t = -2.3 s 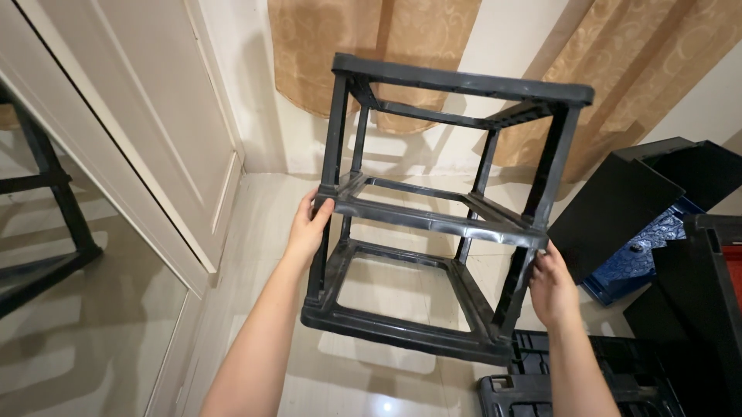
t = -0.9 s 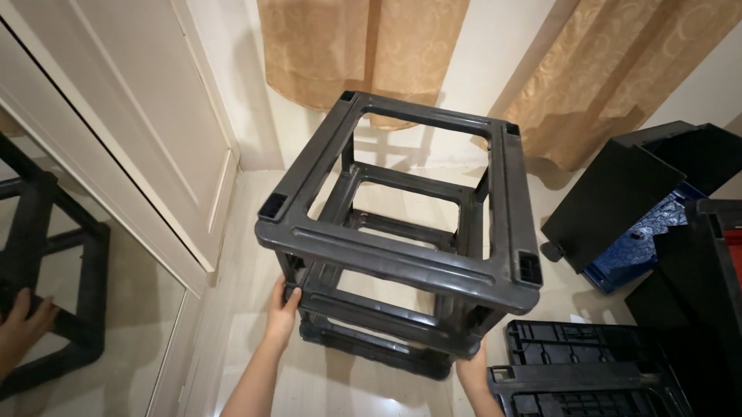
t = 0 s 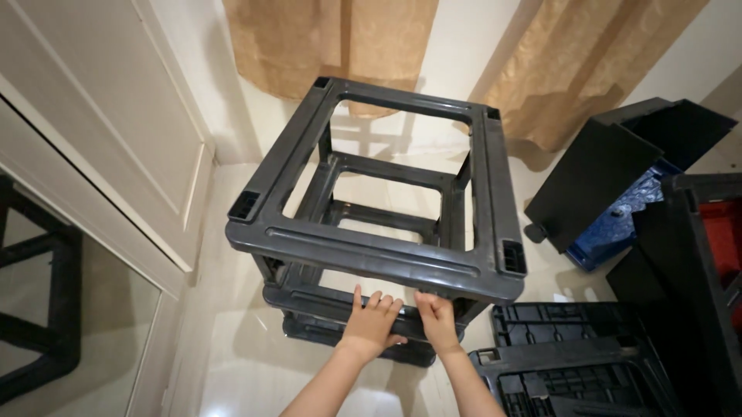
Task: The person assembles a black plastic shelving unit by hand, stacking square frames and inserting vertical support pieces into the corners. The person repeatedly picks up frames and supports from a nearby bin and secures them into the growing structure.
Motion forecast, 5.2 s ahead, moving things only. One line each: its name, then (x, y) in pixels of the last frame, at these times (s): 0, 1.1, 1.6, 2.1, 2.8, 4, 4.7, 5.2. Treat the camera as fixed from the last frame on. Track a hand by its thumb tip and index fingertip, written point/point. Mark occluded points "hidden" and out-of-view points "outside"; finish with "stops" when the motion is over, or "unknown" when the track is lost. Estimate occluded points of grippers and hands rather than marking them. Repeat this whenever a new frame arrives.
black plastic shelving unit: (377, 226) (390, 219) (397, 219) (396, 218) (403, 221) stops
left hand: (402, 341)/(398, 299) (427, 348)/(430, 309) (394, 336)/(381, 308) (392, 334)/(379, 312) (412, 323)/(408, 318) (422, 303)/(421, 291) (419, 311)/(410, 303) (403, 332)/(387, 308)
right hand: (416, 299)/(416, 310) (444, 315)/(448, 306) (409, 312)/(413, 315) (397, 280)/(394, 270) (440, 241)/(446, 198) (381, 207)/(387, 142) (415, 210)/(403, 183) (440, 263)/(428, 245)

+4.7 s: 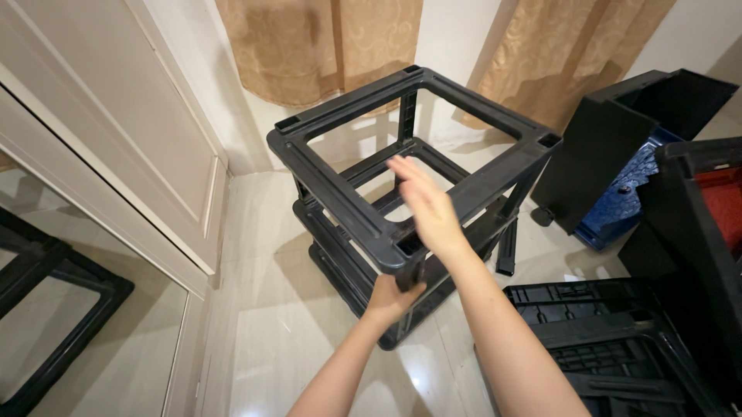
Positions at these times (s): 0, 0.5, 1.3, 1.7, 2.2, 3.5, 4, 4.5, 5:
black plastic shelving unit: (406, 211) (406, 212) (401, 193) (401, 193) (401, 193) (401, 193) (401, 193) (393, 213) (387, 216)
black ribbed support post: hidden hidden hidden hidden (634, 416) (579, 375) (564, 302) (532, 228) (477, 255)
left hand: (423, 288)/(415, 282) (409, 309)/(393, 287) (433, 277)/(432, 246) (437, 313)/(446, 290) (476, 363)/(483, 336) (494, 322)/(495, 305) (400, 289)/(376, 267) (432, 280)/(417, 250) (426, 273)/(422, 261)
right hand: (406, 182)/(396, 161) (434, 232)/(421, 216) (455, 278)/(468, 255) (487, 327)/(494, 310) outside (570, 375)/(580, 375) (594, 285)/(555, 284) (581, 203)/(526, 180) (510, 228)/(453, 241)

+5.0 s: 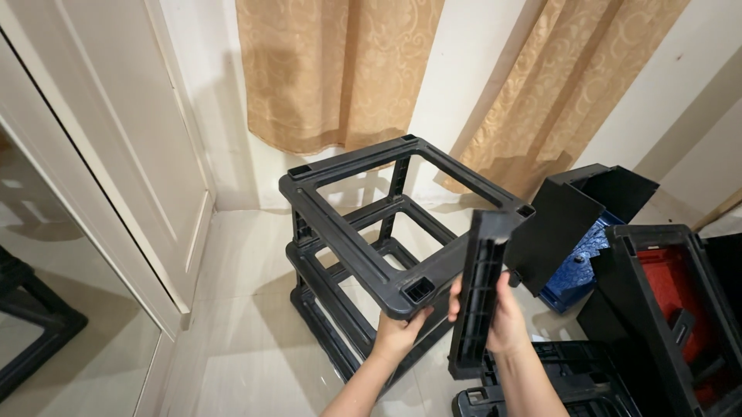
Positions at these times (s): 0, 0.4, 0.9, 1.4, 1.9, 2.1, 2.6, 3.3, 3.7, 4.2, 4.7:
black plastic shelving unit: (394, 255) (405, 255) (399, 268) (388, 263) (361, 255) (345, 260) (349, 257) (347, 254) stops
black ribbed support post: (479, 294) (497, 332) (513, 265) (559, 242) (572, 235) (585, 218) (513, 161) (483, 154) (486, 158) stops
left hand: (429, 310)/(425, 299) (400, 312)/(363, 284) (379, 300)/(393, 268) (407, 298)/(410, 270) (447, 270)/(432, 250) (447, 277)/(423, 248) (435, 271)/(426, 247) stops
right hand: (508, 273)/(457, 281) (511, 273)/(479, 261) (494, 257)/(482, 276) (550, 235)/(532, 234) (574, 222)/(572, 224) (573, 207)/(597, 206) (498, 168)/(497, 173) (469, 167)/(473, 174) (472, 169)/(474, 178) (468, 173)/(472, 182) (474, 176)/(480, 179)

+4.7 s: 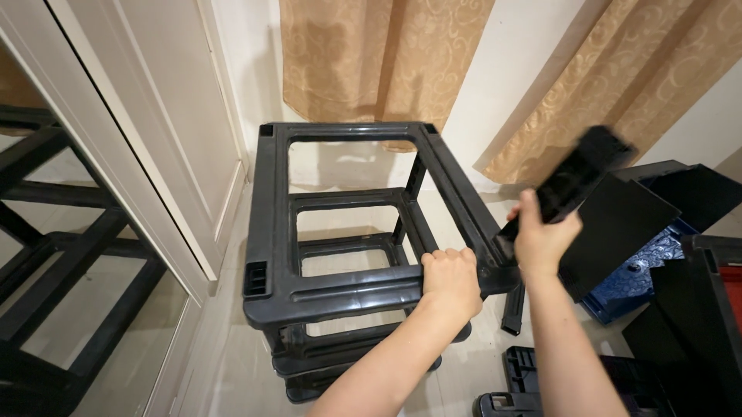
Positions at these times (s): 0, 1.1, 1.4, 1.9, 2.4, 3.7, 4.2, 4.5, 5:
black plastic shelving unit: (365, 257) (362, 254) (374, 257) (378, 285) (406, 285) hidden (419, 260) (414, 280) (398, 296)
black ribbed support post: (565, 191) (559, 184) (563, 194) (533, 108) stops
black ribbed support post: (514, 308) (514, 308) (514, 308) (514, 308) hidden (528, 317) (538, 313) (719, 297) (691, 256)
left hand: (467, 292)/(459, 264) (468, 293)/(459, 263) (486, 300)/(468, 259) (311, 261)/(304, 237) (418, 321)/(394, 303) unknown
right hand: (529, 190)/(537, 194) (516, 191)/(520, 202) (520, 193)/(523, 199) (446, 322)/(454, 293) (526, 303)/(523, 279) (502, 328)/(518, 315) (529, 347)/(537, 332) (626, 350)/(651, 321) (593, 285)/(627, 273)

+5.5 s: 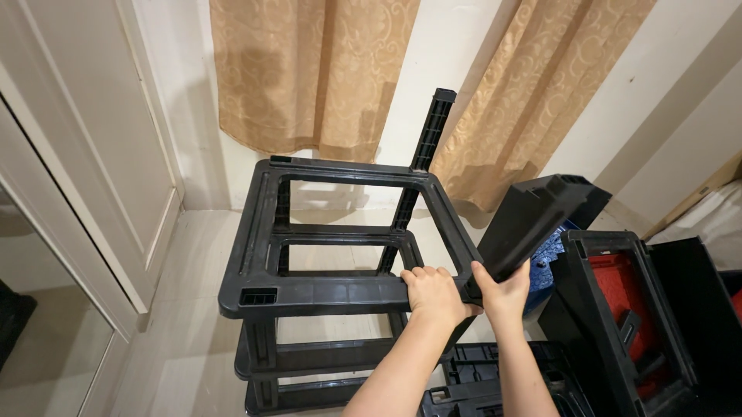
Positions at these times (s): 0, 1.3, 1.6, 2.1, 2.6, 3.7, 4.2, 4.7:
black plastic shelving unit: (348, 290) (354, 287) (353, 290) (351, 288) (345, 282) (311, 260) stops
black ribbed support post: (531, 235) (529, 241) (534, 246) (530, 239) (584, 218) (495, 406) (494, 412) outside
black ribbed support post: hidden hidden hidden hidden hidden outside outside (552, 356)
left hand: (482, 317)/(434, 279) (456, 317)/(437, 282) (456, 318)/(438, 283) (456, 317)/(438, 284) (451, 314)/(437, 282) outside/(453, 399) outside (511, 376)/(515, 362)
right hand: (474, 264)/(502, 245) (505, 228)/(534, 215) (511, 236)/(544, 222) (508, 235)/(538, 222) (566, 211)/(598, 193) outside (497, 402)/(499, 401) (584, 350)/(583, 348)

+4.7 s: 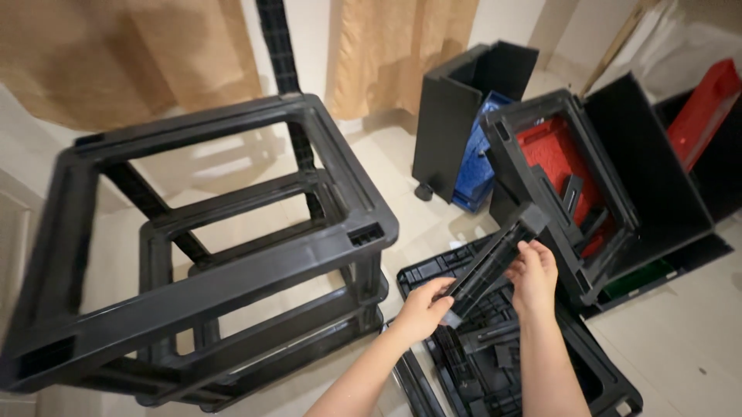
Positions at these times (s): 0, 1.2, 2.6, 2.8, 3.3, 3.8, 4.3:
black plastic shelving unit: (220, 255) (281, 261) (279, 274) (277, 274) (276, 276) (278, 266) (280, 268)
black ribbed support post: (492, 264) (454, 156) (396, 169) (420, 177) (403, 165) (382, 160) (492, 170)
left hand: (452, 302)/(455, 284) (345, 297)/(321, 261) (341, 313)/(320, 271) (340, 310)/(318, 271) (341, 310)/(318, 268) (339, 311)/(318, 271) (340, 306)/(315, 263)
right hand: (523, 244)/(523, 242) (421, 151)/(440, 134) (359, 193)/(381, 168) (373, 203)/(405, 174) (364, 192)/(388, 163) (356, 182)/(377, 163) (440, 182)/(477, 153)

